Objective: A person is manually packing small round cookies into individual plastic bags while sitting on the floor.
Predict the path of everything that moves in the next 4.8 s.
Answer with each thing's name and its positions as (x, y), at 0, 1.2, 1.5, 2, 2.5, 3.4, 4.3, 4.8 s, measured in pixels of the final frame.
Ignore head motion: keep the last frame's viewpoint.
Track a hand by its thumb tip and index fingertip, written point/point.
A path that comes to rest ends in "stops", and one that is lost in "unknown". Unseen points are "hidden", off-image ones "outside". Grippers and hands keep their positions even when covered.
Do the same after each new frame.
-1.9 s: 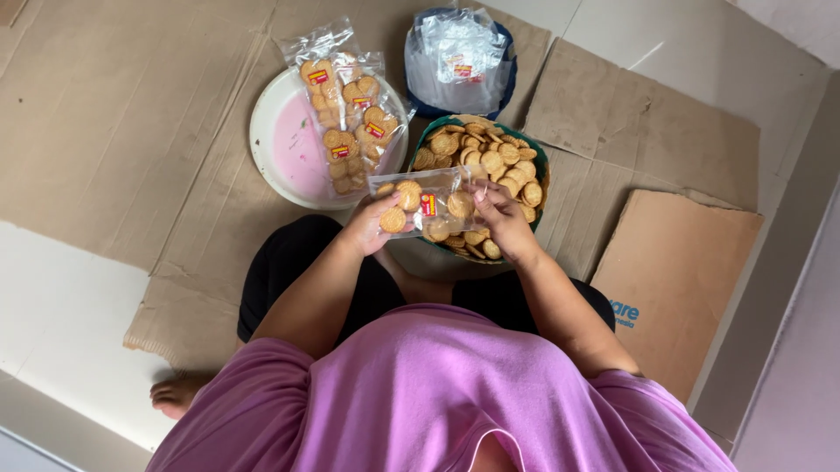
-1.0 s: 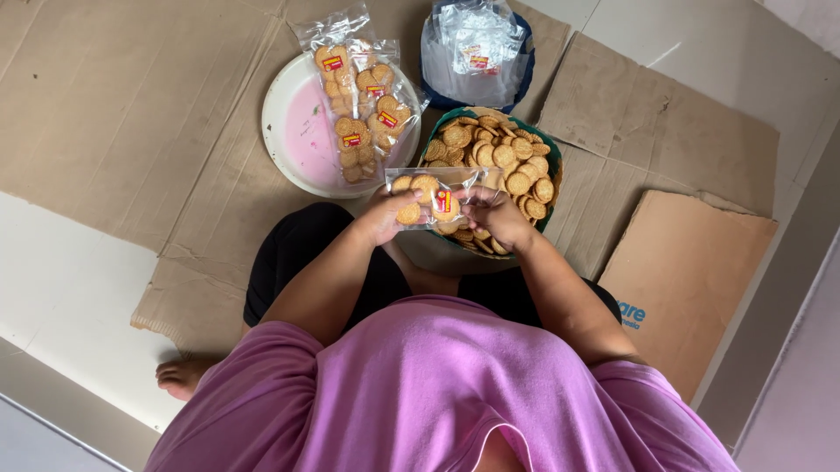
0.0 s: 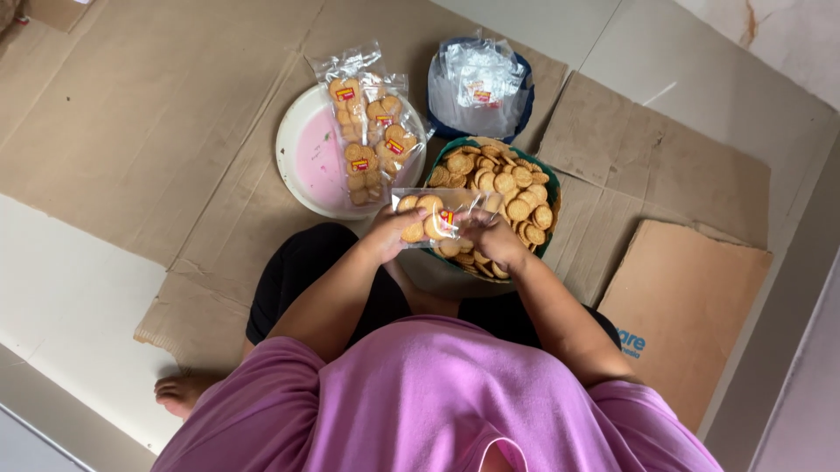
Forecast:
clear plastic cookie bag with red and yellow label: (440, 218) (429, 169) (433, 166) (440, 168) (446, 164) (440, 187) (441, 196) (445, 203)
small round golden cookie: (440, 224) (424, 186) (427, 185) (433, 185) (437, 181) (427, 198) (434, 207) (437, 214)
small round golden cookie: hidden hidden hidden hidden hidden (525, 183) (482, 205) (463, 203)
left hand: (428, 210)/(425, 205) (417, 175)/(406, 172) (416, 176)/(405, 174) (421, 172)/(415, 167) (421, 163)/(425, 162) (419, 189)/(416, 179) (431, 197)/(428, 178) (436, 207)/(437, 183)
right hand: (462, 232)/(456, 216) (495, 236)/(508, 216) (505, 236)/(504, 220) (513, 235)/(521, 212) (509, 237)/(525, 216) (530, 186)/(541, 182) (481, 209)/(492, 206) (467, 213)/(472, 213)

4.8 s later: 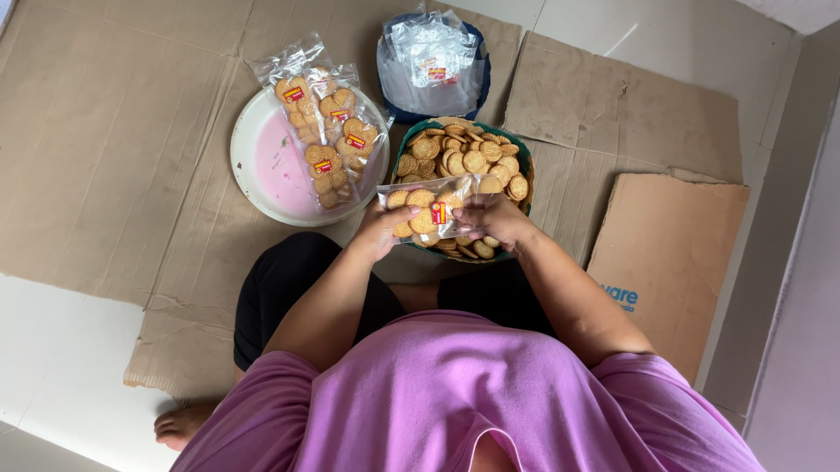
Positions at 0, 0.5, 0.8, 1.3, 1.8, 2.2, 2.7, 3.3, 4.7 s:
clear plastic cookie bag with red and yellow label: (429, 207) (428, 206) (428, 207) (428, 205) (428, 207) (426, 201) (415, 183) (414, 181) (423, 187)
small round golden cookie: (423, 220) (423, 219) (424, 219) (421, 218) (425, 220) (426, 215) (409, 201) (405, 199) (412, 206)
small round golden cookie: (448, 203) (443, 196) (443, 194) (441, 195) (440, 194) (437, 188) (421, 174) (416, 174) (425, 180)
left hand: (421, 216)/(418, 189) (423, 210)/(416, 188) (421, 213)/(414, 192) (421, 212)/(414, 191) (425, 217)/(416, 196) (425, 211)/(417, 198) (404, 193)/(399, 184) (400, 190)/(393, 183) (406, 196)/(402, 188)
right hand: (454, 213)/(459, 211) (452, 205)/(456, 202) (453, 202)/(456, 198) (452, 201)/(455, 204) (443, 199)/(449, 202) (456, 192)/(459, 187) (465, 192)/(467, 188) (466, 193)/(470, 164) (496, 161)/(505, 155)

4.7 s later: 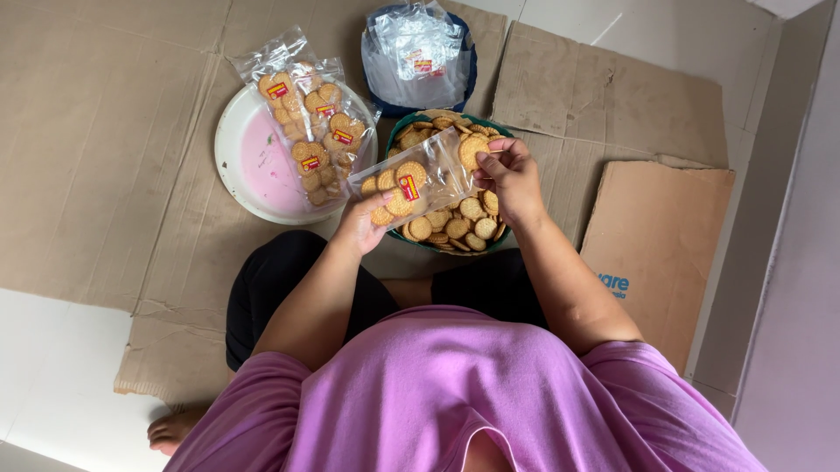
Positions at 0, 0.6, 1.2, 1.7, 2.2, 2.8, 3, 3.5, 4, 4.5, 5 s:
clear plastic cookie bag with red and yellow label: (409, 182) (408, 190) (409, 189) (408, 191) (411, 187) (411, 187) (411, 189) (406, 176) (406, 173) (408, 155) (413, 164)
small round golden cookie: (399, 202) (402, 206) (405, 204) (404, 206) (401, 202) (402, 204) (401, 205) (395, 196) (395, 192) (395, 180) (401, 186)
small round golden cookie: (411, 176) (417, 181) (416, 178) (414, 179) (412, 175) (411, 177) (411, 180) (401, 169) (404, 163) (399, 150) (406, 156)
small round golden cookie: (474, 152) (445, 189) (438, 192) (427, 197) (425, 193) (424, 193) (423, 195) (414, 185) (416, 180) (414, 165) (419, 172)
left hand: (393, 192)/(389, 184) (398, 197)/(393, 184) (402, 201)/(392, 183) (403, 200)/(392, 183) (387, 193)/(390, 182) (389, 190)/(397, 178) (399, 196)/(393, 182) (385, 186)/(385, 177) (388, 179)/(388, 169) (380, 170)/(380, 162) (387, 177)/(386, 161)
right hand: (481, 154)/(491, 147) (446, 191)/(441, 173) (440, 183)/(436, 176) (437, 188)/(441, 197) (437, 187)/(435, 177) (447, 191)/(438, 176) (443, 196)/(438, 184) (463, 180)/(463, 171) (462, 185)/(461, 174) (484, 182)/(498, 161) (507, 184)/(511, 162)

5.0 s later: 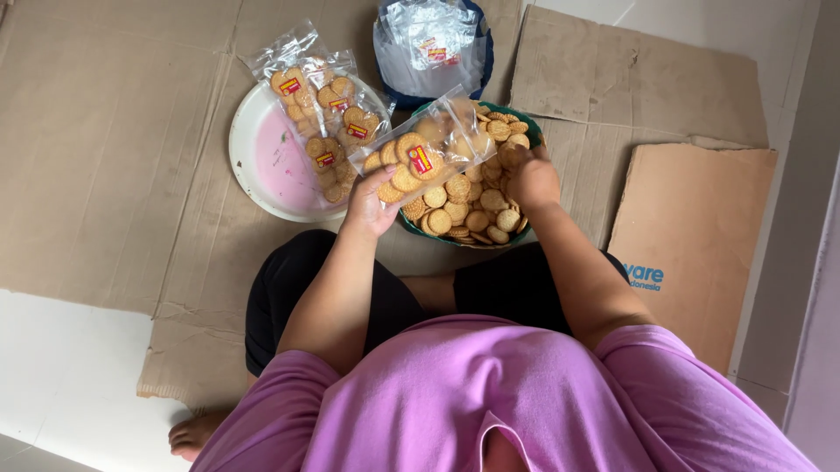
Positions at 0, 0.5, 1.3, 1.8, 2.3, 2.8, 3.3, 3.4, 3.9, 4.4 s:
clear plastic cookie bag with red and yellow label: (419, 155) (419, 165) (421, 174) (426, 180) (431, 185) (446, 222) (442, 208) (442, 204) (425, 192) (422, 193)
small round golden cookie: (411, 147) (414, 159) (416, 165) (427, 170) (433, 176) hidden hidden hidden hidden hidden
small round golden cookie: (425, 163) (428, 176) (427, 184) (439, 189) (443, 194) hidden hidden hidden hidden hidden
small round golden cookie: hidden (488, 120) (492, 132) (476, 176) (458, 171) (459, 197) (439, 194) (437, 189) (414, 177) (408, 177)
left hand: (392, 168)/(392, 153) (395, 179)/(395, 163) (395, 185)/(395, 169) (407, 188)/(405, 169) (415, 192)/(415, 175) (454, 243)/(459, 220) (453, 225)/(457, 197) (451, 215)/(454, 191) (431, 192)/(430, 179) (416, 187)/(423, 178)
right hand: (517, 172)/(519, 149) (497, 124)/(505, 115) (495, 141)/(512, 120) (474, 186)/(486, 176) (468, 166)/(471, 175) (450, 202)/(462, 187) (447, 184)/(450, 178) (447, 177)/(446, 174) (415, 138)/(414, 117) (521, 198)/(527, 198)

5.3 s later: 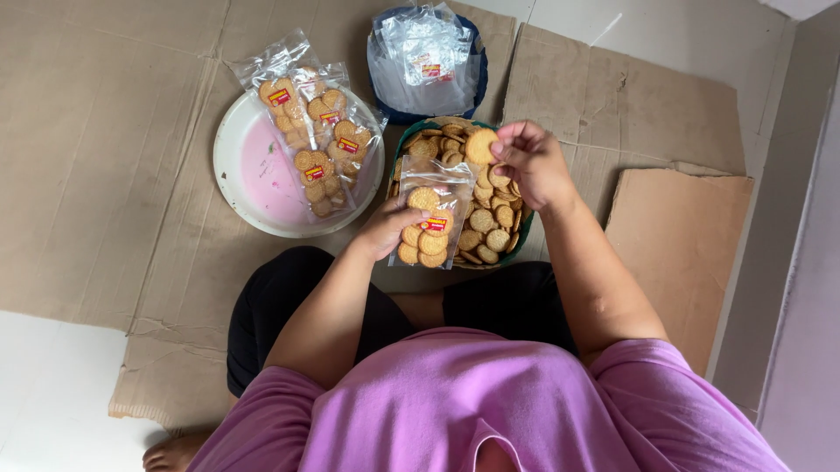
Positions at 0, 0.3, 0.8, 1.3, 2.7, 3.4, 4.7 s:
clear plastic cookie bag with red and yellow label: (429, 216) (436, 219) (431, 217) (432, 216) (427, 205) (426, 209) (441, 229)
small round golden cookie: (483, 146) (453, 153) (451, 185) (450, 196) (440, 196) (442, 200) (449, 215)
left hand: (434, 218)/(439, 200) (440, 225)/(447, 204) (431, 220)/(436, 199) (431, 220)/(436, 201) (438, 216)/(432, 185) (433, 205)/(432, 187) (413, 190)/(419, 195)
right hand: (494, 145)/(499, 134) (462, 153)/(463, 133) (447, 189)/(440, 181) (446, 186)/(453, 191) (435, 188)/(430, 179) (444, 189)/(449, 174) (455, 184)/(457, 193)

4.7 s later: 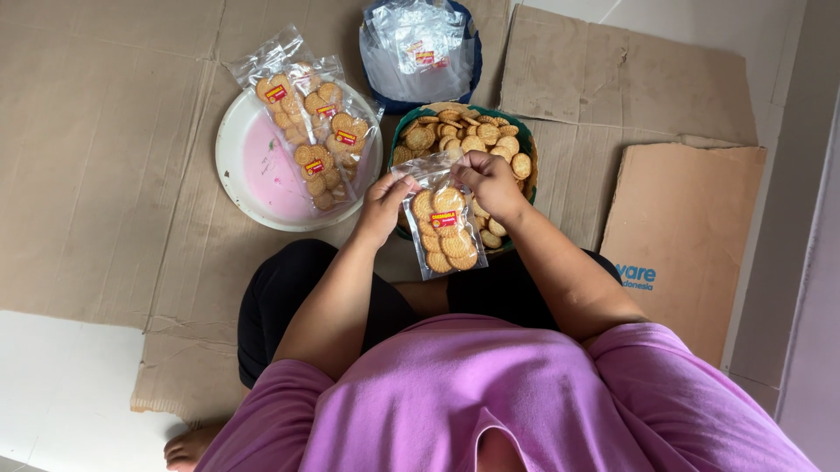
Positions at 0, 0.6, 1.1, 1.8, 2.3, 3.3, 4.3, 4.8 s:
right hand: (452, 169)/(454, 179) (427, 180)/(431, 181) (433, 167)/(436, 179) (431, 166)/(435, 172) (424, 175)/(435, 178) (422, 177)/(433, 184) (442, 157)/(440, 175) (422, 178)/(437, 182)

